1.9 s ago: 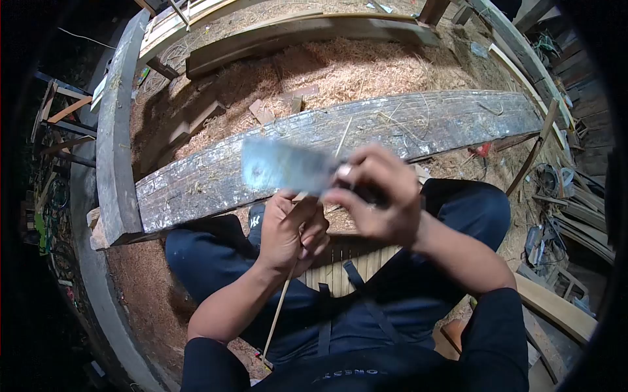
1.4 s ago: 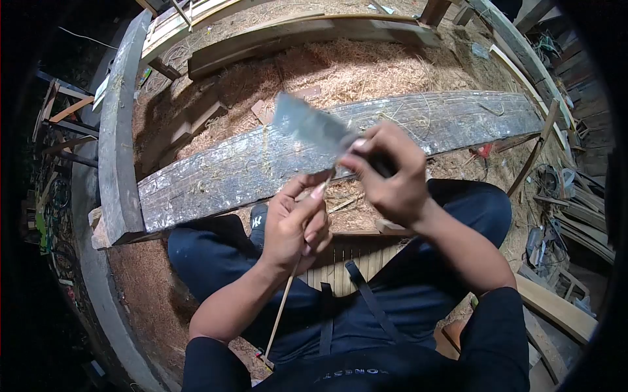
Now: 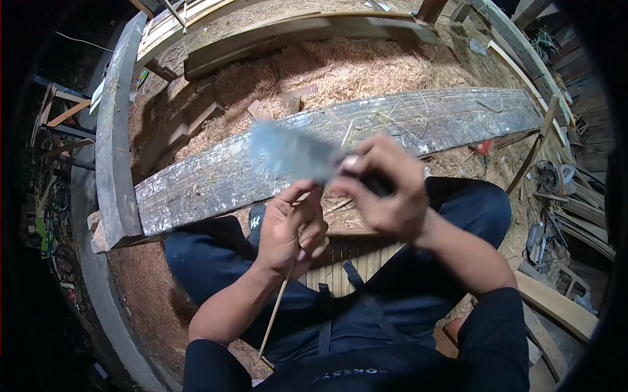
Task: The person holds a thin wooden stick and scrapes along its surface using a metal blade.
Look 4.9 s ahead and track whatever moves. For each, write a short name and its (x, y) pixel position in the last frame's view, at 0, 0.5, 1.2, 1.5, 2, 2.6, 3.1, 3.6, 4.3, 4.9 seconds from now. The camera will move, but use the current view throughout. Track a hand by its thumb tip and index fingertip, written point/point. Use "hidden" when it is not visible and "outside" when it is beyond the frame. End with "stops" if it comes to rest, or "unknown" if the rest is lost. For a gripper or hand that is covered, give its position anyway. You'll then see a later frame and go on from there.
metal cleaver with dark handle: (322, 160) (375, 97) (330, 143) (320, 165) (321, 171) (331, 148) (337, 143) (317, 170) (308, 185) (321, 161)
left hand: (314, 197)/(326, 184) (310, 191)/(327, 172) (315, 199)/(323, 186) (318, 198)/(327, 190) (321, 199)/(332, 186) (316, 201)/(324, 184) (322, 198)/(328, 178) (318, 194)/(324, 193) (309, 191)/(319, 172) (311, 199)/(325, 180)
right hand: (334, 185)/(359, 173) (373, 124)/(389, 124) (337, 185)/(355, 169) (341, 181)/(361, 168) (344, 180)/(365, 165) (338, 183)/(361, 170) (341, 182)/(360, 169) (334, 197)/(353, 181) (330, 202)/(348, 183) (337, 193)/(354, 177)

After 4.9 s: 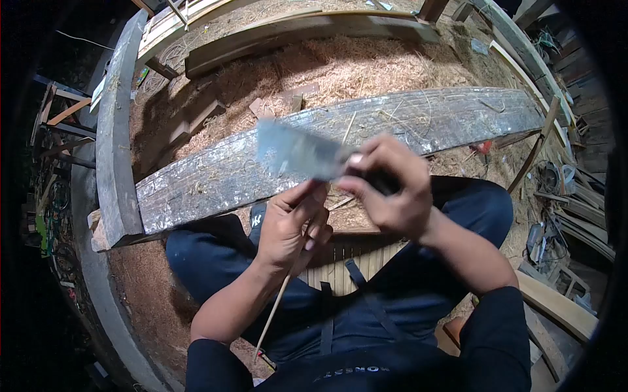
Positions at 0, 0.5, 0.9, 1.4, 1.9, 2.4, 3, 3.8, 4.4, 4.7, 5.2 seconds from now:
thin wooden stick: (303, 238) (304, 240) (307, 238) (303, 240) (306, 238) (302, 236) (311, 241) (314, 241) (313, 244) (312, 250) (309, 255)
metal cleaver with dark handle: (327, 159) (338, 144) (324, 163) (324, 157) (322, 163) (386, 117) (384, 126) (328, 181) (336, 172) (325, 191) (328, 183)
left hand: (316, 197)/(330, 178) (320, 198)/(330, 179) (323, 192)/(326, 202) (320, 186)/(329, 190) (322, 193)/(334, 177) (323, 184)/(327, 168) (327, 188)/(341, 191) (325, 199)/(335, 198) (326, 196)/(337, 205) (324, 203)/(335, 211) (322, 207)/(333, 216)
right hand: (343, 191)/(360, 175) (341, 185)/(360, 171) (335, 195)/(359, 179) (339, 182)/(360, 168) (352, 161)/(372, 151) (388, 104)/(388, 119) (388, 110)/(368, 130) (347, 196)/(351, 186) (352, 189)/(356, 180) (347, 199)/(350, 190) (344, 201)/(347, 191)

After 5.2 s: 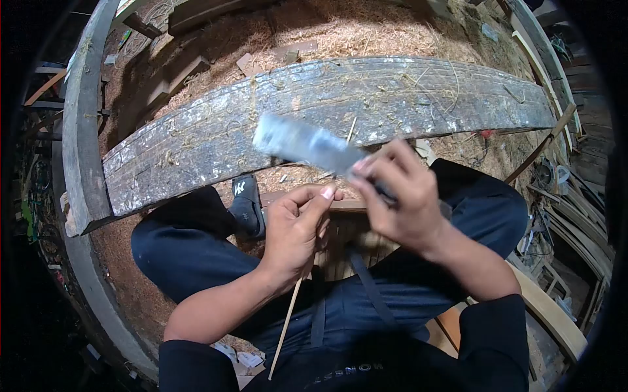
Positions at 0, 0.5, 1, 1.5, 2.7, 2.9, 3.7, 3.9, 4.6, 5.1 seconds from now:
thin wooden stick: (309, 248) (310, 249) (307, 253) (306, 254) (296, 243) (300, 242) (317, 229) stops
metal cleaver with dark handle: (339, 157) (350, 147) (356, 144) (354, 154) (393, 116) (390, 116) (413, 89) (407, 101) (335, 164) (331, 171)
left hand: (328, 188)/(340, 198) (329, 191)/(340, 200) (326, 194)/(338, 202) (324, 194)/(337, 206) (314, 171)/(334, 182) (322, 171)/(340, 178) (341, 177)/(354, 183) (334, 183)/(350, 183) (329, 189)/(338, 196) (328, 185)/(341, 195)
right hand: (358, 182)/(364, 171) (363, 181)/(370, 171) (370, 175)/(378, 165) (371, 177)/(381, 171) (394, 139)/(381, 129) (386, 140)/(372, 136) (407, 111)/(386, 105) (411, 119)/(390, 113) (370, 210)/(358, 167) (374, 207)/(358, 167)

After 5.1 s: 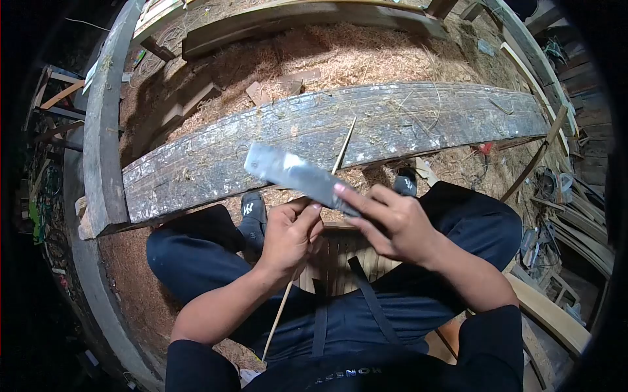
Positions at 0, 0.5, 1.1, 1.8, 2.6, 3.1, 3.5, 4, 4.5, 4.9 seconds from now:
metal cleaver with dark handle: (322, 186) (325, 186) (337, 162) (330, 172) (318, 183) (338, 157) (323, 185) (331, 171) (342, 157) (334, 172)
left hand: (320, 199)/(332, 208) (316, 199)/(326, 216) (314, 200)/(324, 218) (311, 196)/(322, 211) (312, 205)/(324, 208) (316, 204)/(323, 197) (316, 203)/(321, 188) (315, 205)/(319, 189) (314, 204)/(322, 193) (311, 208)/(324, 199)
right hand: (360, 217)/(343, 182) (361, 222)/(344, 185) (364, 205)/(354, 169) (360, 211)/(348, 172) (360, 213)/(344, 182) (365, 206)/(349, 173) (362, 217)/(344, 185) (365, 207)/(354, 176) (370, 204)/(356, 168) (371, 207)/(356, 174)

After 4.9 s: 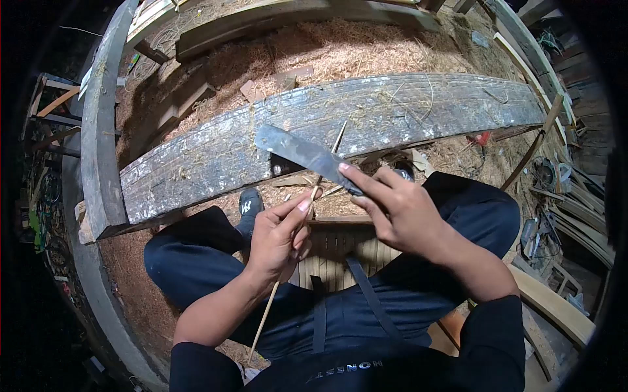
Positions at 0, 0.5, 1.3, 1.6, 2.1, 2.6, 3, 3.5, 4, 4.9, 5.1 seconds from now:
metal cleaver with dark handle: (327, 165) (339, 148) (344, 141) (310, 193) (334, 155) (316, 177) (320, 178) (334, 149) (322, 169) (346, 148) (335, 159)
right hand: (365, 198)/(348, 166) (368, 192)/(355, 156) (379, 176)/(365, 141) (353, 220)/(334, 191) (365, 193)/(354, 165) (354, 215)/(334, 183) (354, 216)/(332, 187) (362, 201)/(342, 172) (363, 200)/(343, 169) (368, 195)/(358, 166) (365, 200)/(352, 168)

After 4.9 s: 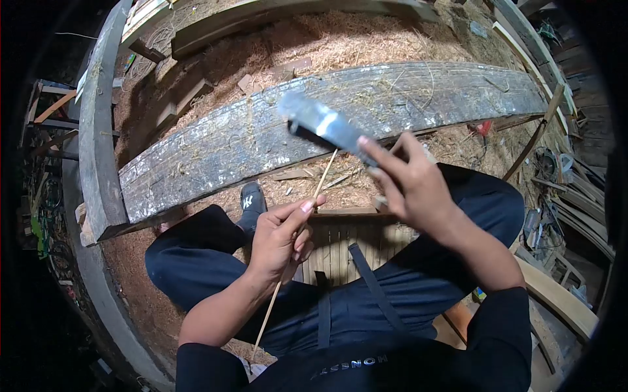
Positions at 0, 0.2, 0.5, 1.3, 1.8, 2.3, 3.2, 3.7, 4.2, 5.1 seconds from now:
thin wooden stick: (296, 236) (296, 237) (295, 238) (295, 236) (317, 213) (310, 230) (314, 247) (322, 244) stops
metal cleaver with dark handle: (347, 137) (336, 148) (336, 148) (402, 104) (423, 87) (408, 82) (336, 140) (351, 152) (351, 161) (345, 167)
left hand: (308, 201)/(322, 201) (306, 199)/(322, 200) (307, 197)/(322, 196) (304, 200)/(322, 198) (323, 189)/(345, 189) (339, 176)/(349, 159) (338, 168)/(340, 155) (343, 173)/(344, 166) (347, 180)/(345, 170) (339, 178)/(343, 172)
right hand: (371, 185)/(359, 155) (368, 190)/(354, 158) (372, 185)/(357, 151) (410, 122)/(404, 123) (400, 101)/(389, 116) (375, 108)/(386, 132) (357, 160)/(365, 146) (367, 169)/(375, 159) (373, 167)/(384, 160) (365, 181)/(371, 167)

